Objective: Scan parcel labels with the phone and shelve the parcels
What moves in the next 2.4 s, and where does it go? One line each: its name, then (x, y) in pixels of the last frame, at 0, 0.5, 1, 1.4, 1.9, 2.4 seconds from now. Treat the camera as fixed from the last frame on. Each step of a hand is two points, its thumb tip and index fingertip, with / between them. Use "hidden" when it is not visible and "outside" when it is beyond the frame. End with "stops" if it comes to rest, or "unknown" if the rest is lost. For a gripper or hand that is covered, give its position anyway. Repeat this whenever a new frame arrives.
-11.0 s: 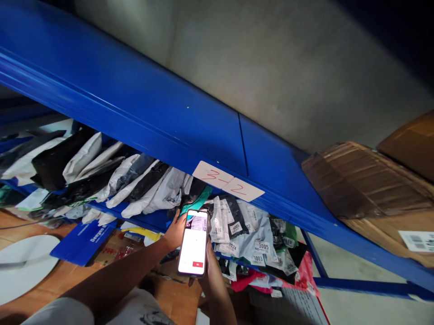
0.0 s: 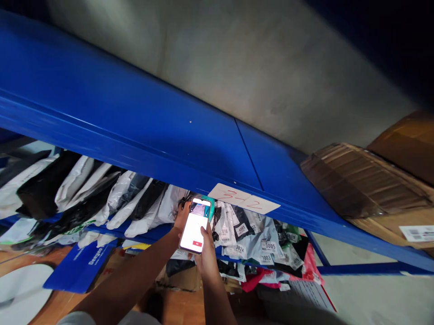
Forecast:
smartphone with lit screen: (196, 225) (197, 224) (196, 234) (200, 239) (222, 246) (217, 245)
teal and black plastic parcel: (208, 204) (210, 205) (208, 203) (207, 201) (204, 215) (204, 217)
right hand: (201, 226)/(203, 217) (200, 226)/(203, 217) (194, 256)/(202, 223) (197, 261)/(205, 228) (218, 259)/(228, 236) (212, 258)/(223, 235)

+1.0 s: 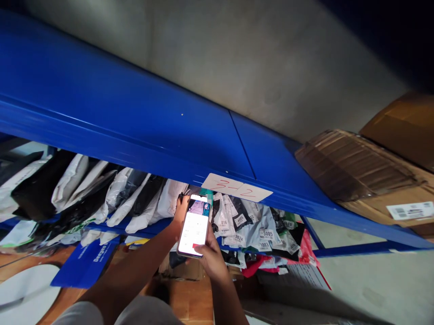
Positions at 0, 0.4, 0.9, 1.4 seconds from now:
smartphone with lit screen: (195, 227) (199, 231) (221, 237) (216, 236)
teal and black plastic parcel: (206, 197) (205, 195) (203, 209) (203, 210)
right hand: (194, 247)/(200, 216) (196, 252)/(204, 221) (217, 249)/(227, 227) (211, 248)/(222, 227)

